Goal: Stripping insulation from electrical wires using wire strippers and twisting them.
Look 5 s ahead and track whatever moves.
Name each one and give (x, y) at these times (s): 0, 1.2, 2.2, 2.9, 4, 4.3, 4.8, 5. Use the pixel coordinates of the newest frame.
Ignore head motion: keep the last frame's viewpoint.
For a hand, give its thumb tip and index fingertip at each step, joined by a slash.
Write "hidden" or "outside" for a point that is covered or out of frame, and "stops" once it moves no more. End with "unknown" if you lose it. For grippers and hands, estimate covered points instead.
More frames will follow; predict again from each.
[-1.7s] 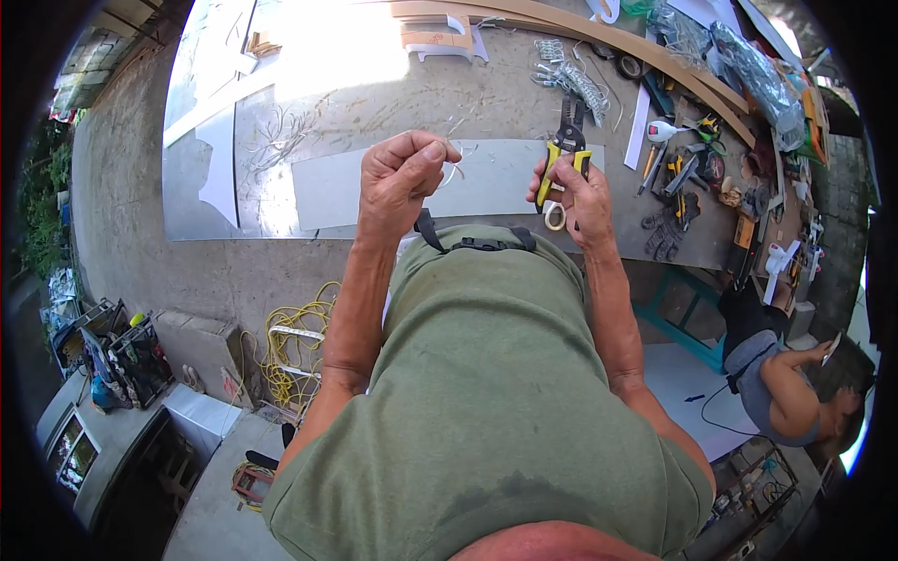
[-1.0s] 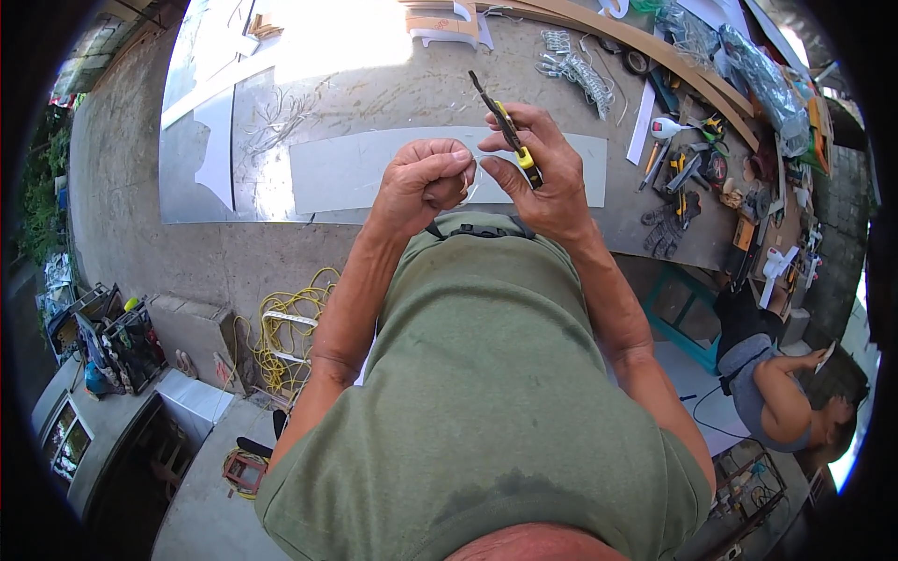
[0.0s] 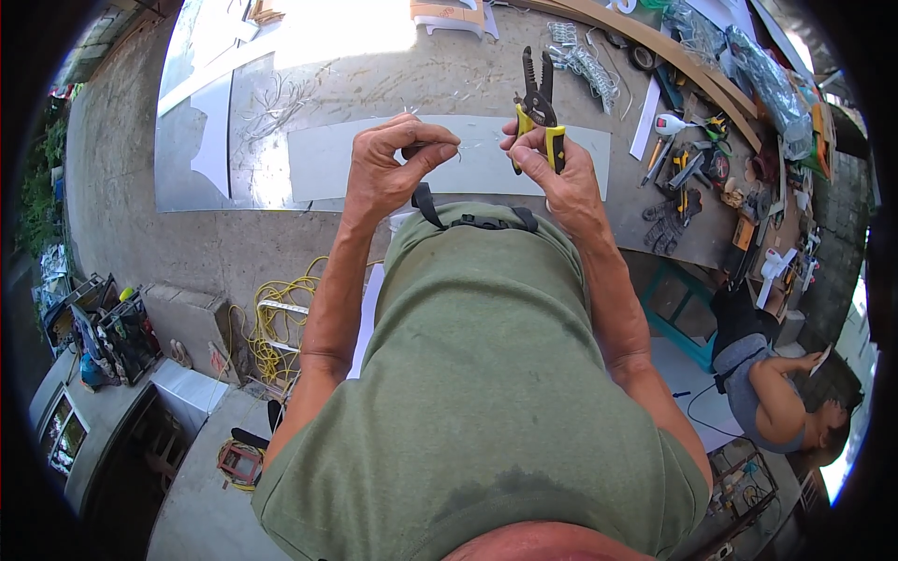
yellow-handled wire stripper: (539, 115) (540, 122) (528, 141) (549, 114) (548, 137) (555, 125) (585, 130) (590, 137)
short white wire: (452, 146) (482, 165) (490, 169) (510, 163) (488, 163) (493, 163) (417, 116) (405, 112)
left hand: (453, 151)/(453, 143) (481, 169)/(479, 164) (487, 173)/(484, 172) (499, 163)/(506, 158) (493, 167)/(493, 160) (496, 169)/(498, 161) (419, 119)/(421, 118) (403, 114)/(407, 115)
right hand: (513, 154)/(515, 152) (502, 173)/(511, 160) (503, 178)/(511, 164) (520, 166)/(521, 170) (513, 173)/(523, 163) (517, 171)/(526, 168) (559, 148)/(565, 149) (568, 157)/(574, 157)

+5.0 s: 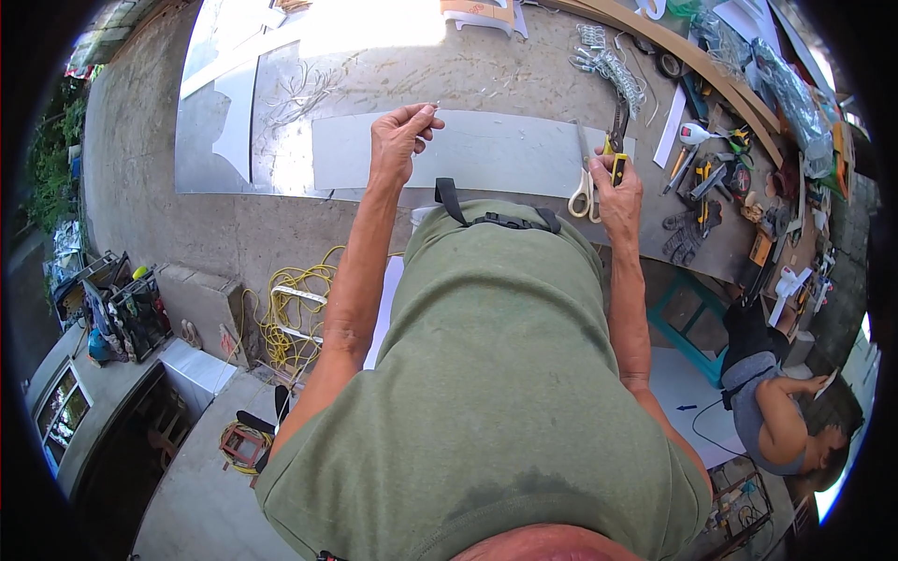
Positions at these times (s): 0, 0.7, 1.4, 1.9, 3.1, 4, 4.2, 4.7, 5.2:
yellow-handled wire stripper: (616, 142) (658, 137) (661, 108) (656, 140) (538, 128) (548, 130) stops
short white wire: (651, 91) (651, 91) (648, 93) (636, 128) (464, 186) (532, 200) (562, 154) (537, 181) (548, 187)
left hand: (430, 108)/(434, 109) (383, 75)/(377, 57) (457, 152)/(459, 143) (486, 144)/(486, 137) (489, 126)/(503, 143) (549, 153)/(551, 171) (550, 152)/(549, 143) (538, 153)/(534, 136) (536, 156)/(530, 141)
right hand: (593, 160)/(598, 161) (639, 147)/(644, 144) (650, 128)/(659, 127) (631, 151)/(632, 154) (527, 142)/(548, 131) (564, 135)/(555, 133) (563, 138)/(553, 138) (549, 145)/(554, 140) (546, 150)/(549, 144)

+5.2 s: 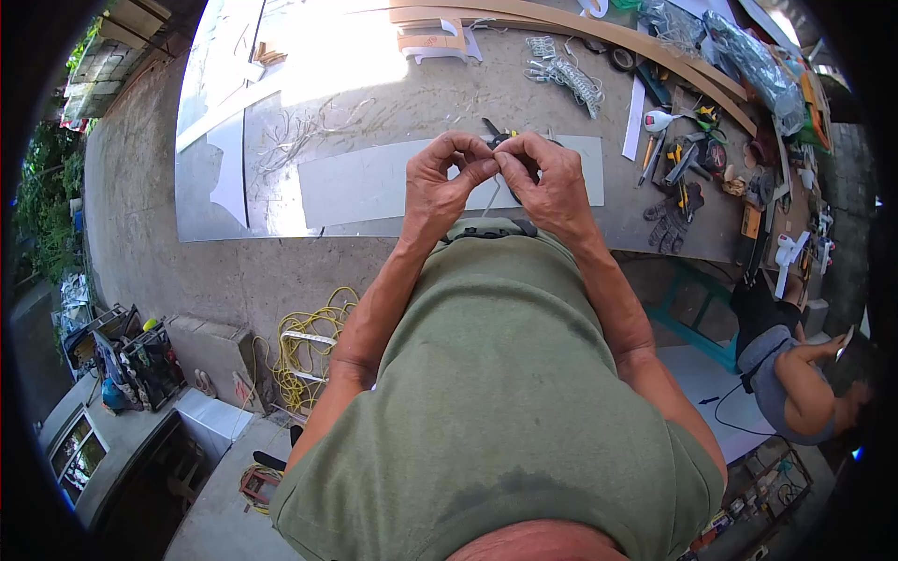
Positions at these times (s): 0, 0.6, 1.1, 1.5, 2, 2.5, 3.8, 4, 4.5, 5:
short white wire: (495, 188) (497, 165) (506, 173) (497, 155) (494, 162) (494, 149) (507, 167) (504, 164) (466, 137) (464, 129)
left hand: (495, 167)/(487, 154) (499, 174)/(488, 164) (504, 159)/(500, 151) (493, 155)/(487, 153) (477, 142)/(476, 145) (459, 133)/(486, 127) (499, 165)/(502, 168) (498, 165)/(498, 168) (460, 141)/(462, 143) (457, 134)/(460, 135)
right hand: (501, 159)/(504, 153) (504, 170)/(505, 166) (514, 152)/(511, 155) (505, 158)/(509, 156) (518, 162)/(519, 165) (525, 150)/(522, 154) (518, 168)/(531, 172) (518, 167)/(530, 171) (506, 185)/(531, 154) (532, 166)/(541, 152)

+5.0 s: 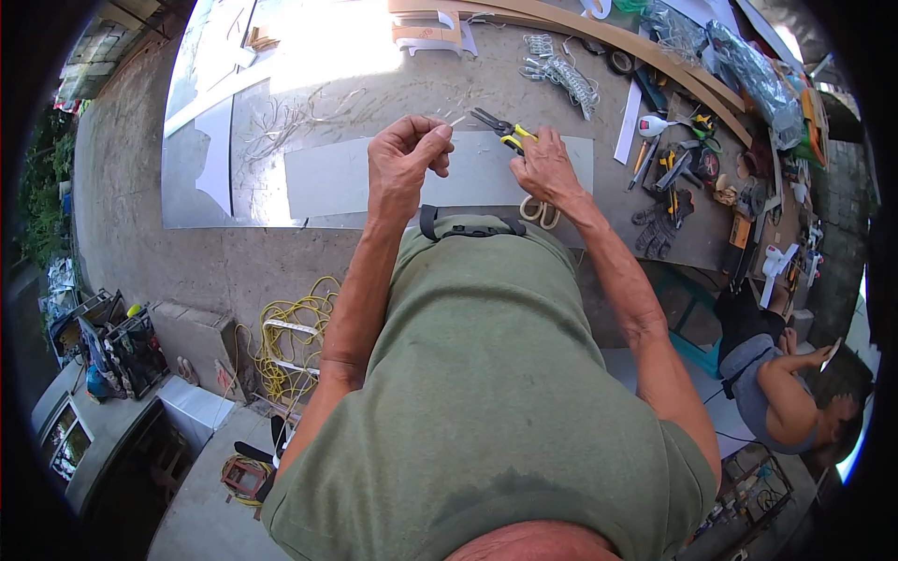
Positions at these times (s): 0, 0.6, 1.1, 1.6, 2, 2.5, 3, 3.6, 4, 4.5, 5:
yellow-handled wire stripper: (507, 130) (521, 149) (516, 152) (513, 153) (512, 155) (516, 152) (523, 149) (513, 113) (536, 106) (513, 163) (506, 167)
short white wire: (452, 125) (482, 99) (485, 111) (484, 114) (482, 114) (481, 110) (472, 134) (491, 163) (499, 165) (470, 132) (472, 137)
left hand: (444, 130)/(447, 131) (475, 103)/(478, 101) (481, 114)/(481, 109) (478, 116)/(479, 111) (476, 116)/(476, 113) (484, 118)/(483, 121) (457, 115)/(471, 119) (490, 171)/(488, 186) (490, 166)/(488, 163) (461, 121)/(462, 125) (470, 130)/(468, 135)
right hand: (520, 164)/(529, 150) (545, 176)/(509, 182) (531, 179)/(511, 188) (521, 184)/(520, 189) (516, 186)/(522, 189) (516, 191)/(530, 186) (545, 178)/(516, 200) (497, 154)/(506, 144) (515, 152)/(513, 159) (522, 192)/(507, 201) (510, 203)/(504, 201)

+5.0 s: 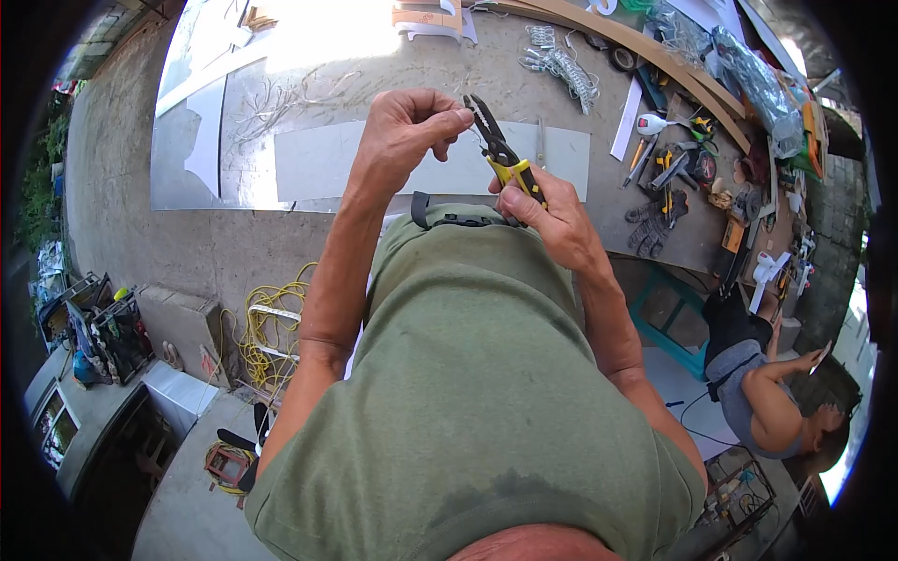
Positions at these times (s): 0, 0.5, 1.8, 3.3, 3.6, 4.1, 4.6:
yellow-handled wire stripper: (502, 156) (502, 157) (584, 115) (532, 85) (545, 85) (543, 88) (540, 92)
short white wire: (469, 123) hidden (448, 123) (498, 141) (494, 131) (500, 130) (501, 135)
right hand: (505, 193)/(498, 191) (500, 193)/(506, 187) (564, 149)/(541, 163) (502, 135)/(510, 125) (516, 128)/(516, 119) (512, 132)/(517, 122) (513, 136)/(516, 125)

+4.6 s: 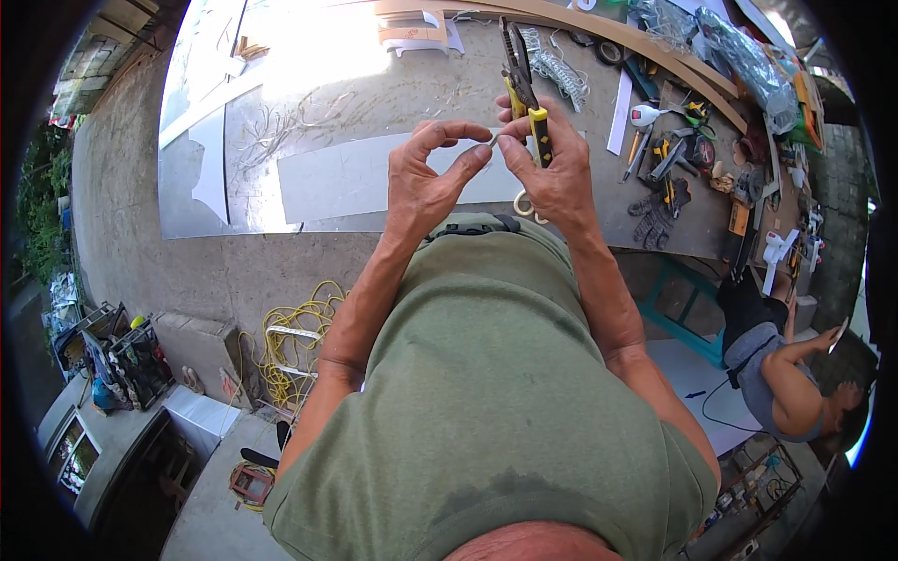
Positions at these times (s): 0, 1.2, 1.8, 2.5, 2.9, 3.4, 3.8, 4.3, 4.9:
yellow-handled wire stripper: (525, 95) (519, 95) (495, 105) (522, 106) (540, 94) (516, 107) (533, 100) stops
short white wire: (492, 142) (486, 158) (484, 145) (490, 155) (500, 149) (481, 151) (466, 159) (472, 170) (489, 145)
left hand: (485, 152)/(482, 139) (487, 151)/(486, 144) (477, 150)/(472, 147) (454, 133)/(446, 129) (486, 150)/(493, 141) (459, 132)/(474, 139) (462, 132)/(478, 144) (475, 141)/(479, 149) (482, 144)/(485, 143)
right hand: (503, 142)/(505, 130) (498, 149)/(499, 143) (495, 150)/(489, 127) (512, 155)/(511, 149) (523, 142)/(520, 140) (508, 160)/(506, 154) (520, 152)/(517, 146) (516, 146)/(520, 127) (519, 142)/(521, 138)

